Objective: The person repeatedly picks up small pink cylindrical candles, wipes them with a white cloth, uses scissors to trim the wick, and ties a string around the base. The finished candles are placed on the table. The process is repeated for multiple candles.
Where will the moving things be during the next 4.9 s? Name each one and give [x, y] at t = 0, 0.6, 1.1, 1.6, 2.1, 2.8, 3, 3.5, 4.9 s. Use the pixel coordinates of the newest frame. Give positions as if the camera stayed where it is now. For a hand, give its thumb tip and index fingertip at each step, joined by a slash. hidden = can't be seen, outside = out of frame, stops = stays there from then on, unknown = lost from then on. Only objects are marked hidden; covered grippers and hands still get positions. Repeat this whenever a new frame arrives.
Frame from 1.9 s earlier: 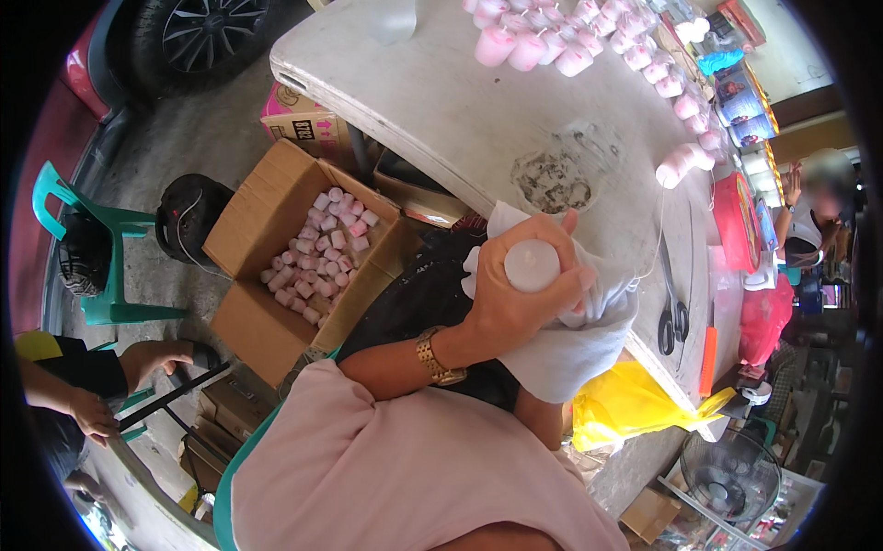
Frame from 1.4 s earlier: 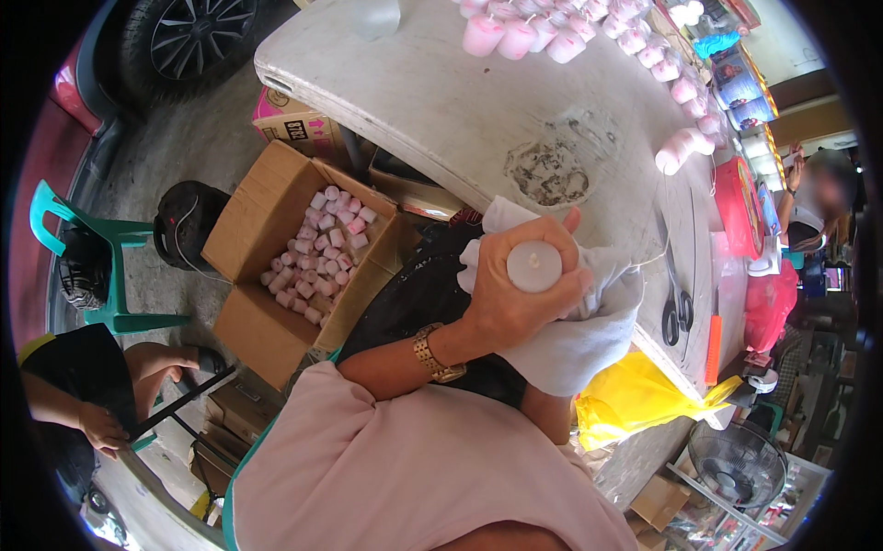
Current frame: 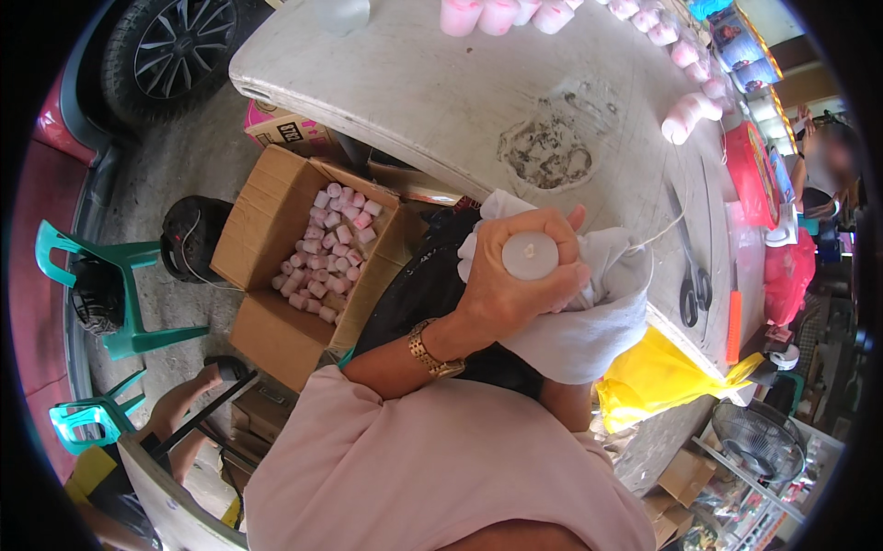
small pink candle: [530, 256] [432, 217] [511, 244] [569, 266] [609, 283] [575, 229] [564, 213] [535, 174] [369, 285]
white cloth: [582, 317] [560, 323] [511, 320] stops
black-handled scissors: [691, 269] [691, 269] [688, 247] [734, 279] [764, 427] [729, 360] [754, 406] [587, 306] [527, 335]
white wick string: [660, 234] [629, 227] [652, 268] [680, 241] [652, 210] [663, 200] [651, 206] [627, 208] [561, 169]
left hand: [582, 273]/[559, 276] [393, 180]/[443, 187] [661, 451]/[670, 431] [669, 388]/[750, 338] [620, 282]/[614, 271] [624, 257]/[618, 253] [632, 266]/[623, 260] [544, 186]/[558, 138] [361, 250]/[448, 210]
right hand: [556, 268]/[595, 246] [532, 334]/[539, 315] [690, 274]/[694, 251] [714, 277]/[721, 274] [782, 431]/[770, 389] [721, 325]/[712, 313] [755, 382]/[724, 336] [551, 327]/[564, 276] [507, 404]/[511, 326]

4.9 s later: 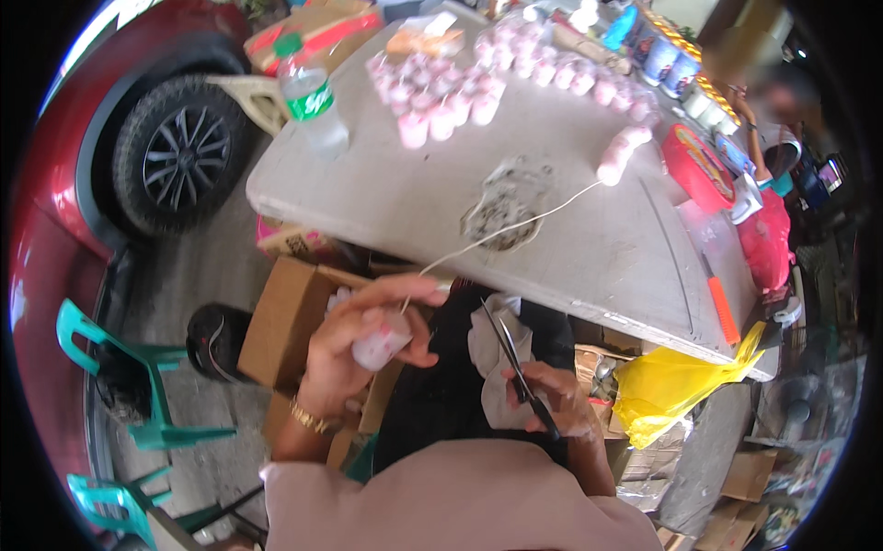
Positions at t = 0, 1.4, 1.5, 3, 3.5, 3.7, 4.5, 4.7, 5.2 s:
small pink candle: [381, 342] [445, 327] [444, 327] [502, 330] [717, 280] [688, 229] [446, 145] stops
black-handled scissors: [519, 372] [493, 341] [495, 342] [632, 244] stops
white wick string: [494, 234] [542, 227] [544, 227] [554, 213] [532, 198] [556, 237] [536, 284] [564, 276] [591, 301]
left hand: [372, 313]/[429, 283] [435, 298]/[500, 272] [433, 300]/[498, 272] [518, 285]/[543, 258] [464, 276]/[484, 261] [473, 307]/[493, 301] [526, 322]/[530, 316] [546, 306]/[554, 301] [571, 311]/[574, 310]
right hand: [517, 434]/[506, 370] [492, 403]/[478, 349] [493, 403]/[477, 348] [506, 354]/[526, 313] [703, 275]/[719, 271] [678, 224]/[692, 219] [535, 225]/[525, 211] [563, 321]/[564, 298] [685, 304]/[680, 304]

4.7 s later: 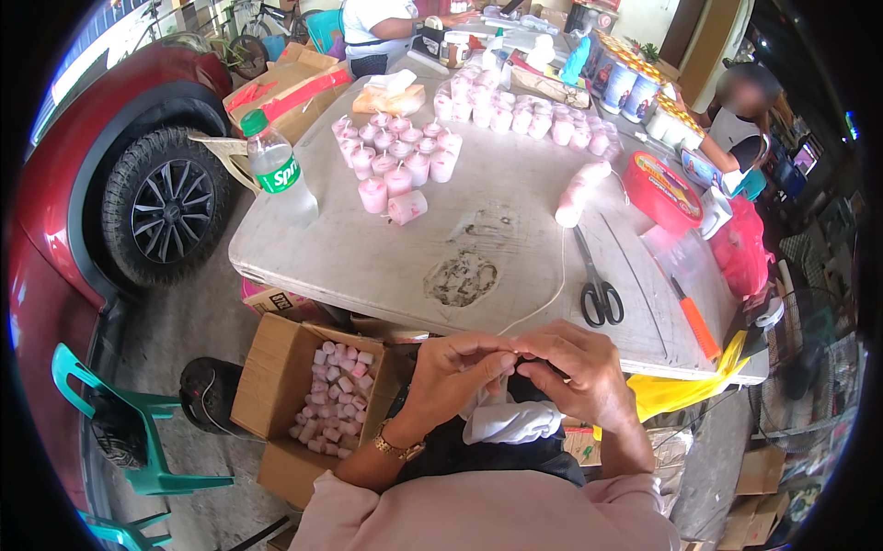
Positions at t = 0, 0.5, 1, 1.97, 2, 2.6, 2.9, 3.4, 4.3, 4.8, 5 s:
black-handled scissors: [595, 281] [595, 281] [613, 264] [630, 261] stops
white wick string: [521, 325] [551, 345] [475, 310] [494, 341] [497, 344] [540, 339] [542, 336] [548, 321] [546, 316] [550, 320] [551, 323]
left hand: [506, 355]/[515, 348] [534, 356]/[537, 355] [463, 329]/[458, 332] [485, 392]/[496, 378] [489, 397]/[501, 383] [509, 382]/[514, 373] [505, 365]/[506, 355] [506, 349]/[506, 341] [509, 336]/[508, 330] [517, 355]/[521, 348] [518, 364]/[524, 355]
right hand: [523, 367]/[521, 347] [645, 336]/[640, 337] [582, 293]/[584, 265] [533, 360]/[534, 352] [533, 359]/[534, 353] [514, 374]/[526, 366] [518, 367]/[528, 356] [521, 347]/[519, 334] [526, 342]/[529, 333] [533, 342]/[538, 334] [536, 349]/[539, 344]

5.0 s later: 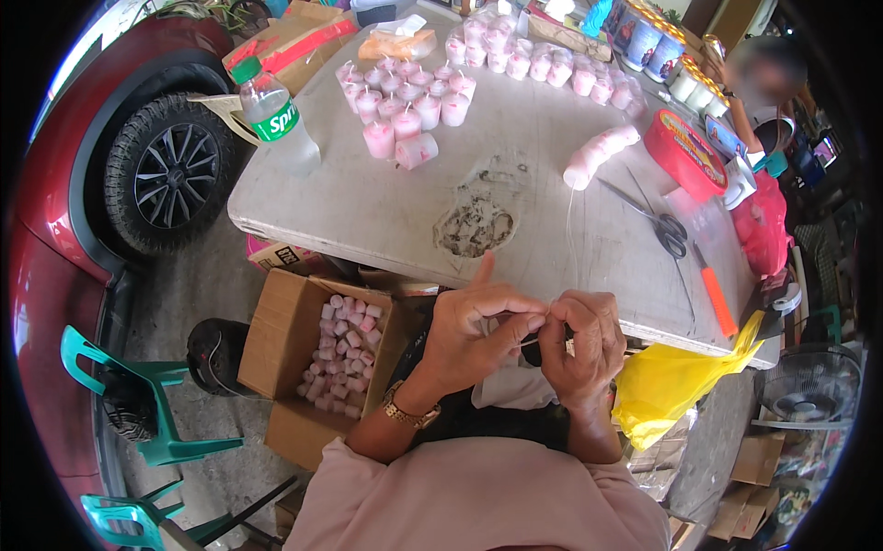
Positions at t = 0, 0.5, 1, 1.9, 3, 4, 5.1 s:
small pink candle: [577, 178] [577, 178] [577, 178] [577, 178] [577, 178] [577, 178] [555, 208]
white wick string: [571, 280] [562, 301] [558, 301] [573, 318] [542, 300] [524, 276] [517, 264]
left hand: [534, 323]/[541, 314] [550, 334]/[556, 314] [527, 317]/[551, 315] [534, 346]/[579, 320] [482, 317]/[516, 307] [754, 499]/[799, 445] [548, 221]/[560, 198]
right hand: [553, 307]/[558, 302] [559, 305]/[575, 307] [560, 310]/[569, 309] [585, 312]/[600, 320] [567, 317]/[569, 310] [623, 312]/[611, 298] [607, 227]/[595, 198]

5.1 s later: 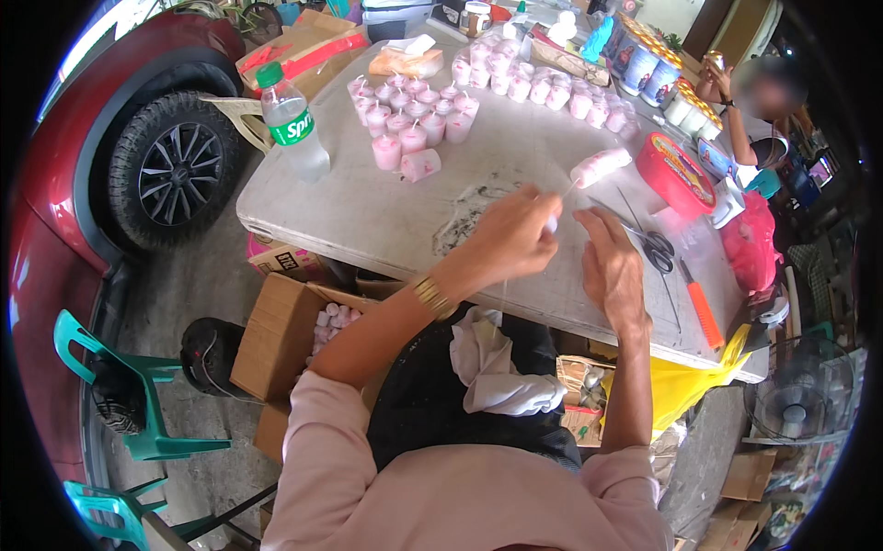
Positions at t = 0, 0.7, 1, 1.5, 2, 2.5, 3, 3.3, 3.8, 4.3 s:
small pink candle: [548, 223] [378, 304] [449, 340] [480, 374] [491, 364] [535, 327] [470, 381] [470, 387] [469, 333] [469, 334]
white cloth: [497, 372] [497, 372] [488, 373] [548, 385] [598, 394] [531, 420] hidden hidden hidden hidden
white wick string: [510, 273] [513, 258] [572, 290] [581, 308] [584, 310] [584, 300] [575, 284] [506, 251] [561, 280] [552, 295]
left hand: [541, 236]/[553, 214] [375, 295]/[396, 270] [478, 348]/[488, 328] [500, 381]/[502, 372] [516, 381]/[515, 367] [563, 335]/[553, 328] [499, 347]/[502, 371] [493, 351]/[503, 375] [500, 382]/[495, 318] [513, 334]/[484, 314]
right hand: [596, 242]/[586, 214] [599, 258]/[602, 235] [483, 382]/[489, 375] [601, 350]/[582, 351] [699, 389]/[693, 361] [498, 419]/[497, 403] unknown

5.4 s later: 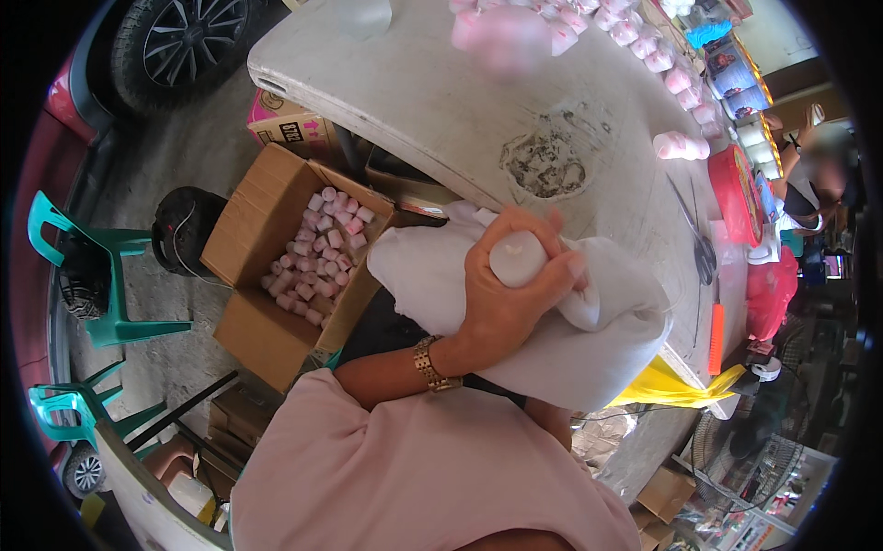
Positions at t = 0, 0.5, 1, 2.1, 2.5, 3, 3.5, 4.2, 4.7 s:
small pink candle: [519, 259] [530, 280] [533, 282] [533, 273] [510, 293] [573, 292] [575, 299] [573, 305] [576, 307]
black-handled scissors: [698, 240] [698, 240] [698, 240] [698, 240] [698, 240] [693, 221] [718, 349] [698, 342] [705, 425]
white wick string: [660, 262] [650, 260] [650, 262] [637, 258] [633, 257] [640, 289] [636, 264] [645, 245] [636, 259]
left hand: [572, 252]/[545, 252] [584, 284]/[562, 286] [582, 291]/[562, 294] [573, 285]/[557, 288] [507, 257]/[519, 271] [583, 324]/[601, 223] [597, 318]/[617, 278] [586, 319]/[597, 285] [592, 294]/[580, 286]

